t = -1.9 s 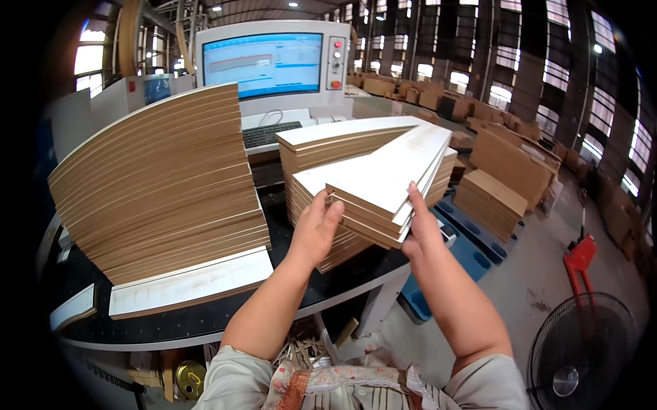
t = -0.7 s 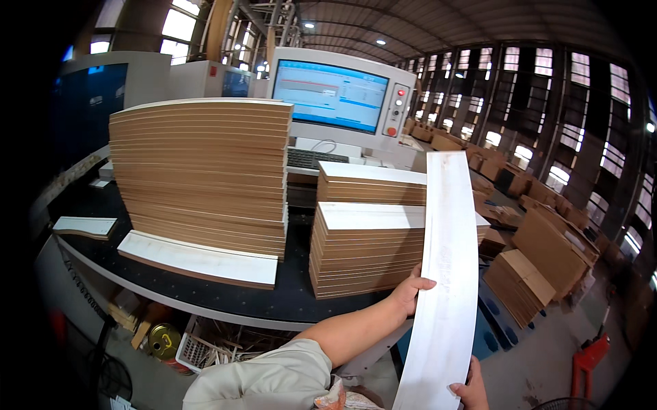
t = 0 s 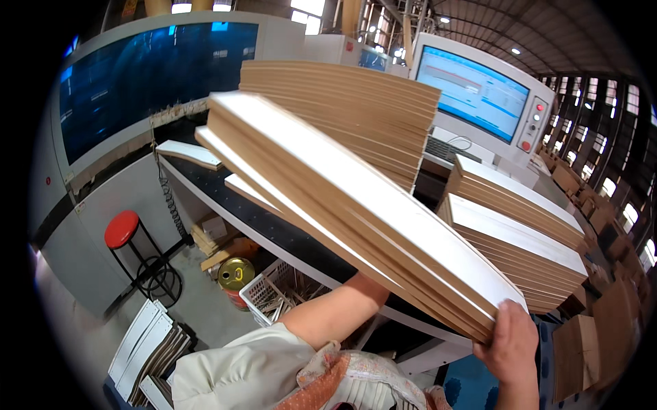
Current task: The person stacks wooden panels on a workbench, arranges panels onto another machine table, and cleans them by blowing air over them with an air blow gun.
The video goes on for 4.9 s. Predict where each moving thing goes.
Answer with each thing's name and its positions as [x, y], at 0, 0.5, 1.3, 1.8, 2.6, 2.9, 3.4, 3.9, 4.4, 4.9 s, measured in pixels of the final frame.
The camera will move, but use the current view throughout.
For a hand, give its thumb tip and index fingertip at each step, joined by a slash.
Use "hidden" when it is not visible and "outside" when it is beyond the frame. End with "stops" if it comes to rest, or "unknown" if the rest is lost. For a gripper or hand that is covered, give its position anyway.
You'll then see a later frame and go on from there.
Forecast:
bundle of white-faced wooden panels: [359, 210] [315, 202] [306, 204] [311, 205] [316, 208] [316, 205] [315, 207] [324, 195] stops
left hand: [395, 225]/[422, 217] [317, 184]/[339, 178] [234, 205]/[244, 206] [226, 172]/[223, 175] [216, 163]/[223, 169] [217, 164]/[225, 170] [218, 165]/[223, 167] [270, 155]/[271, 146] [443, 196]/[444, 202] [450, 213]/[442, 215]
right hand: [484, 339]/[505, 303] [377, 253]/[367, 229] [390, 276]/[416, 260] [366, 269]/[397, 257] [394, 250]/[390, 251] [394, 252]/[397, 252] [383, 244]/[395, 242] [390, 278]/[400, 270] [451, 297]/[452, 291] [506, 255]/[485, 267]

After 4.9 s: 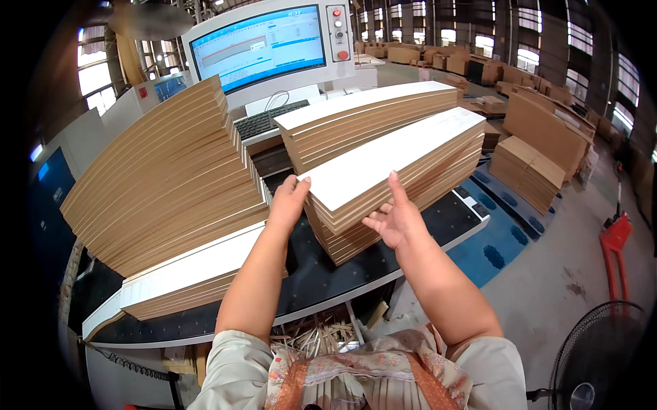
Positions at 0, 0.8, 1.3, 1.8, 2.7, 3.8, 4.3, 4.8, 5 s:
bundle of white-faced wooden panels: [395, 164] [466, 235] [437, 180] [228, 261] [183, 267] [204, 259] [198, 252] stops
bundle of white-faced wooden panels: hidden [367, 177] [367, 177] [367, 177] [367, 177] [367, 177] [367, 177] [398, 177] [396, 183]
left hand: [307, 179]/[304, 185] [449, 179]/[460, 189] [417, 203]/[446, 195] [227, 241]/[251, 214] [153, 320]/[157, 318] [121, 294]/[119, 301] [262, 263]/[244, 224] [305, 191]/[311, 192] [316, 199]/[317, 198]
right hand: [393, 173]/[383, 193] [473, 317]/[470, 299] [483, 329]/[496, 286] [392, 269]/[368, 250] [272, 260]/[272, 226] [270, 259]/[290, 232] [337, 269]/[343, 254] [375, 223]/[375, 226] [390, 207]/[378, 224]

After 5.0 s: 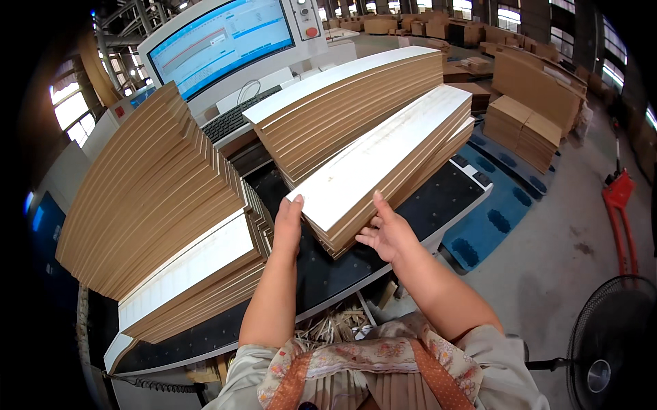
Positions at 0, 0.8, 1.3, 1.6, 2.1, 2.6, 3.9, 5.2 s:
bundle of white-faced wooden panels: [382, 164] [466, 223] [468, 217] [433, 159] [202, 261] [172, 258] [152, 280] [163, 264]
left hand: [297, 195]/[299, 192] [435, 175]/[432, 187] [449, 214]/[462, 206] [416, 213]/[439, 185] [199, 248]/[214, 214] [194, 257]/[211, 237] [114, 334]/[117, 329] [100, 324]/[110, 319]
right hand: [378, 192]/[369, 209] [491, 292]/[476, 285] [503, 329]/[506, 297] [505, 325]/[525, 273] [416, 251]/[368, 249] [252, 248]/[204, 246] [276, 210]/[274, 204] [247, 220]/[260, 196]

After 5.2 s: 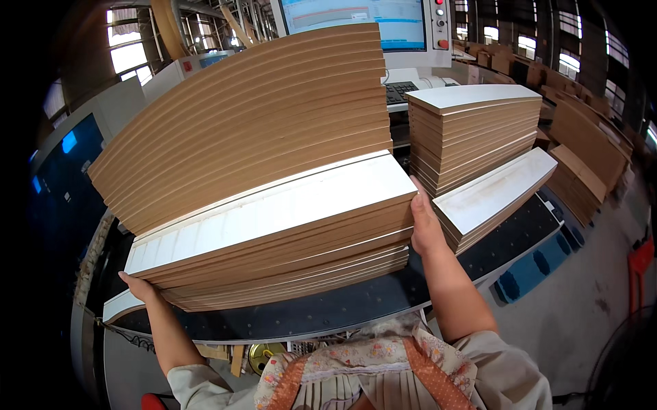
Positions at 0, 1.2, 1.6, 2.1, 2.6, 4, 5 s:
bundle of white-faced wooden panels: [277, 220] [283, 218] [252, 236] [281, 212] stops
bundle of white-faced wooden panels: [498, 195] [498, 195] [498, 195] [498, 195] [501, 194] [539, 244] [508, 129]
left hand: [120, 271]/[134, 269] [122, 270]/[135, 263] [133, 280]/[139, 275] [371, 331]/[373, 315] [430, 207]/[420, 208] [518, 269]/[501, 259] [529, 178]/[538, 154]
right hand: [421, 196]/[411, 178] [403, 206]/[409, 179] [408, 210]/[413, 196] [457, 295]/[447, 286] [495, 299]/[485, 294] [547, 301]/[537, 295] [585, 287]/[602, 248]

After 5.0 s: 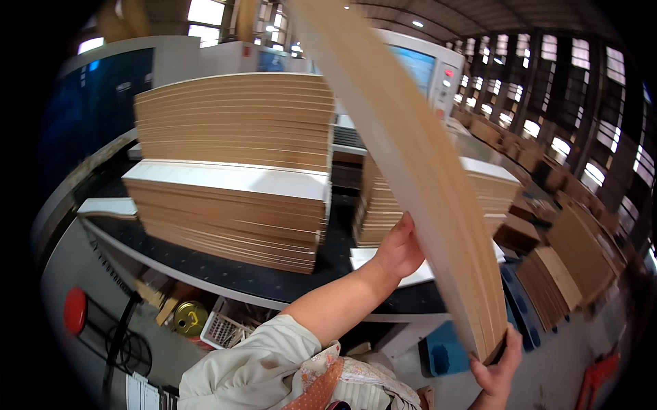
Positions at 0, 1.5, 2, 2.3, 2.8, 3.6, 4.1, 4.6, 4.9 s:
bundle of white-faced wooden panels: [426, 184] [215, 166] [214, 166] [226, 168] [233, 169] [235, 161] stops
bundle of white-faced wooden panels: [419, 271] [419, 271] [419, 271] [419, 271] [419, 271] [419, 271] [417, 266] [442, 285] [449, 293]
left hand: [405, 217]/[435, 205] [117, 174]/[111, 175] [115, 167]/[115, 167] [115, 169]/[120, 172] [114, 169]/[116, 171] [214, 264]/[214, 257] [348, 251]/[343, 247] [379, 310]/[370, 301] [389, 328]/[382, 320]
right hand: [473, 359]/[506, 324] [348, 186]/[364, 168] [334, 180]/[344, 171] [330, 188]/[334, 177] [319, 185]/[331, 177] [396, 285]/[393, 279] [356, 317]/[359, 307] [399, 328]/[407, 325] [421, 333]/[420, 332]

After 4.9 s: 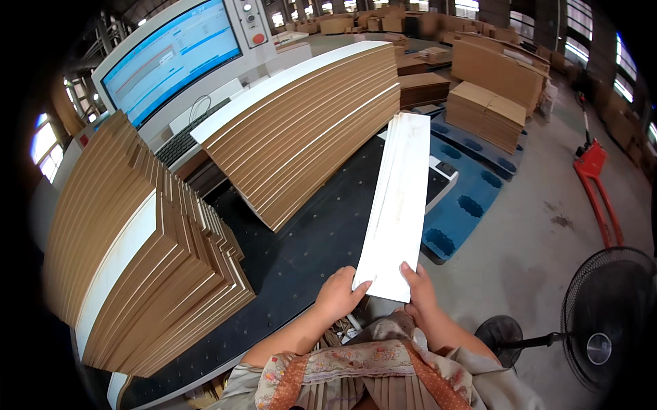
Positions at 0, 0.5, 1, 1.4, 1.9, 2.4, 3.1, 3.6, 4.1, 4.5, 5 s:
bundle of white-faced wooden panels: [398, 205] [441, 235] [453, 227] [390, 144] [185, 225] [97, 284] [84, 304] [90, 284] [95, 274] [98, 262] [98, 262]
left hand: [367, 283]/[355, 279] [429, 264]/[428, 263] [428, 228]/[455, 230] [390, 205]/[424, 186] [185, 222]/[209, 198] [111, 336]/[106, 331] unknown
right hand: [402, 264]/[401, 258] [463, 321]/[460, 306] [497, 334]/[513, 306] [486, 310]/[502, 276] [414, 171]/[384, 151] [186, 217]/[148, 210] [147, 207]/[149, 172] [146, 214]/[163, 164] [150, 225]/[165, 175] [287, 218]/[286, 215] [343, 252]/[339, 238]

